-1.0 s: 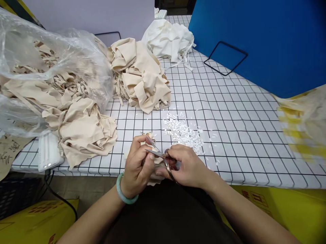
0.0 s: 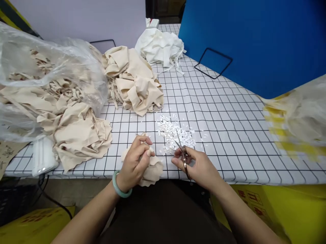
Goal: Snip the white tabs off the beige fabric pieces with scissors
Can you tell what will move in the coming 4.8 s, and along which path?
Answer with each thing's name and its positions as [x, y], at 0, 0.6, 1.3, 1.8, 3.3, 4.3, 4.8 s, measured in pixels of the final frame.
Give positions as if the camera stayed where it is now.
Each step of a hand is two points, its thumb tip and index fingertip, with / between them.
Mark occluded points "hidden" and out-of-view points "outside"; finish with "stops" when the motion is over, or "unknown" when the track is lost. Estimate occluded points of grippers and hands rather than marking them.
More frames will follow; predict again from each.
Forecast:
metal scissors: [183, 152] [140, 132] [146, 123] [111, 127] [162, 119] [127, 129] [159, 157]
beige fabric piece: [149, 168] [132, 144] [134, 82] [134, 82] hidden hidden hidden
beige fabric piece: [81, 134] [81, 134] [81, 134] [84, 138] [131, 154] [119, 160] [127, 158]
left hand: [147, 150]/[152, 156] [123, 132]/[127, 132] [147, 119]/[154, 121] [105, 140]/[110, 138] [119, 138]/[116, 146] [111, 151]/[124, 162] [143, 147]/[150, 160]
right hand: [172, 160]/[177, 159] [131, 137]/[132, 134] [148, 133]/[147, 127] [98, 132]/[110, 123] [148, 132]/[157, 123] [112, 159]/[118, 147] [152, 172]/[163, 162]

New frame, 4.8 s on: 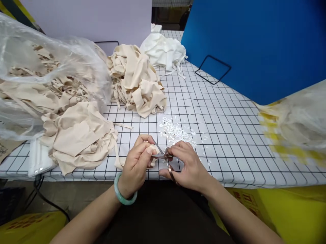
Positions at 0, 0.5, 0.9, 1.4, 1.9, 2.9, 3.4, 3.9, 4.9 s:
metal scissors: [165, 157] [170, 159] [169, 158] [176, 155] [201, 149] [148, 140] [181, 142] [151, 114] [142, 127]
beige fabric piece: [133, 157] [142, 155] [143, 155] [149, 154] [164, 152] [124, 156] [138, 161] [82, 182] [113, 155]
left hand: [152, 146]/[157, 159] [159, 148]/[164, 162] [161, 150]/[167, 163] [171, 148]/[175, 160] [164, 136]/[164, 150] [110, 149]/[97, 160] [133, 165]/[134, 154] [132, 120]/[130, 124] [107, 157]/[110, 157]
right hand: [158, 172]/[169, 162] [164, 171]/[178, 169] [162, 170]/[178, 169] [171, 163]/[187, 170] [186, 158]/[187, 149] [148, 146]/[148, 143] [162, 147]/[171, 144] [123, 137]/[137, 123] [127, 140]/[135, 129]

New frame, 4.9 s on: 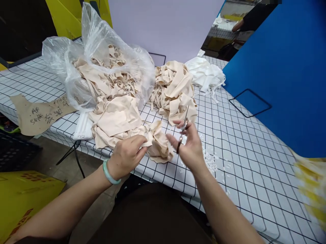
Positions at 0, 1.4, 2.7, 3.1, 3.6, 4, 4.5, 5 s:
metal scissors: [183, 129] [189, 152] [189, 166] [190, 166] [194, 168] [211, 175] [161, 159] [194, 79]
beige fabric piece: [157, 142] [171, 143] [182, 139] [184, 139] [187, 141] [195, 147] [168, 148] [183, 89]
left hand: [145, 143]/[146, 144] [168, 146]/[171, 154] [186, 154]/[185, 166] [187, 155]/[190, 167] [194, 159]/[196, 171] [207, 164]/[207, 176] [161, 158]/[167, 157] [172, 95]/[179, 87]
right hand: [166, 135]/[175, 129] [173, 152]/[180, 151] [180, 174]/[196, 179] [180, 173]/[196, 181] [186, 172]/[203, 185] [200, 174]/[209, 185] [166, 166]/[166, 160] [188, 85]/[192, 80]

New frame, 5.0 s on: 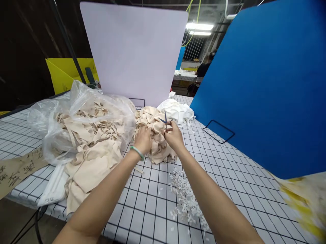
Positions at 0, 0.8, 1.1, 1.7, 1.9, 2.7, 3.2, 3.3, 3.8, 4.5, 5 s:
metal scissors: [167, 124] [161, 191] outside [163, 187] [166, 187] [172, 218] [176, 225] [176, 226] [177, 225] [186, 224] [208, 234]
beige fabric piece: [97, 166] [97, 166] [123, 179] [131, 192] [132, 189] [131, 199] [135, 199] [135, 199] [137, 199] [144, 199] [145, 200]
left hand: [151, 137]/[157, 130] [136, 199]/[137, 202] [132, 171]/[139, 174] [139, 203]/[149, 209] [142, 207]/[148, 213] [156, 205]/[162, 219] [164, 212]/[165, 231] [164, 213]/[164, 232] [167, 216]/[175, 230] [184, 217]/[189, 233] [188, 214]/[189, 230]
right hand: [163, 129]/[165, 125] [150, 196]/[156, 196] outside [151, 188]/[154, 185] [150, 194]/[152, 186] [158, 232]/[165, 219] outside [165, 243]/outside [166, 238]/outside [180, 228]/outside [190, 233]/[202, 234]

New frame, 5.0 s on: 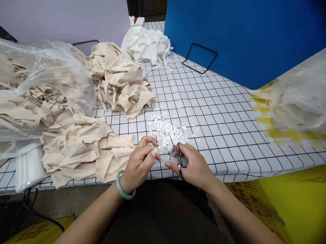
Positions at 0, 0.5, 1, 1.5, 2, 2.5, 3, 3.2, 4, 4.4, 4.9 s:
metal scissors: [179, 156] [160, 159] [162, 159] [162, 156] [178, 141] [129, 134] [114, 121] [115, 130] [114, 144] [150, 148] [151, 162]
beige fabric piece: [116, 155] [113, 158] [116, 157] [115, 156] [125, 164] [100, 168] [105, 164] [109, 161] [93, 172] [111, 160] [105, 165]
left hand: [156, 150]/[160, 160] [151, 157]/[156, 170] [155, 157]/[158, 169] [157, 154]/[161, 167] [114, 144]/[123, 139] [98, 132]/[97, 135] [103, 171]/[109, 176] [99, 167]/[111, 175] [98, 162]/[110, 170] [115, 152]/[126, 162] [133, 160]/[141, 169]
right hand: [164, 161]/[175, 157] [151, 173]/[170, 170] [152, 170]/[173, 170] [157, 162]/[176, 167] [174, 145]/[186, 140] [115, 147]/[127, 137] [106, 144]/[108, 133] [116, 143]/[116, 132] [92, 178]/[110, 156] [134, 166]/[145, 159] [143, 178]/[160, 172]

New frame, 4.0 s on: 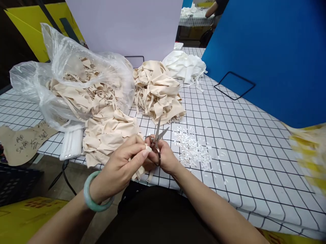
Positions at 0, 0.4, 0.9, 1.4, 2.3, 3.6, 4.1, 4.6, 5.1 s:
metal scissors: [156, 140] [184, 154] [179, 168] [179, 169] [216, 169] [144, 116] [164, 143] [184, 126] [173, 147]
beige fabric piece: [145, 157] [155, 153] [148, 156] [150, 155] [155, 153] [156, 91] [156, 91] hidden hidden
beige fabric piece: hidden hidden hidden hidden [117, 135] [117, 135] [137, 142] [147, 147] [132, 143]
left hand: [151, 150]/[154, 161] [156, 147]/[161, 159] [168, 159]/[172, 170] [171, 163]/[179, 172] [174, 158]/[174, 169] [149, 152]/[158, 149] [133, 125]/[136, 129] [152, 135]/[151, 146] [158, 140]/[164, 151]
right hand: [139, 162]/[147, 150] [168, 165]/[175, 163] [170, 180]/[187, 180] [169, 177]/[186, 181] [195, 170]/[203, 167] [136, 119]/[142, 114] [152, 151]/[160, 146] [161, 134]/[168, 131] [158, 153]/[164, 150]

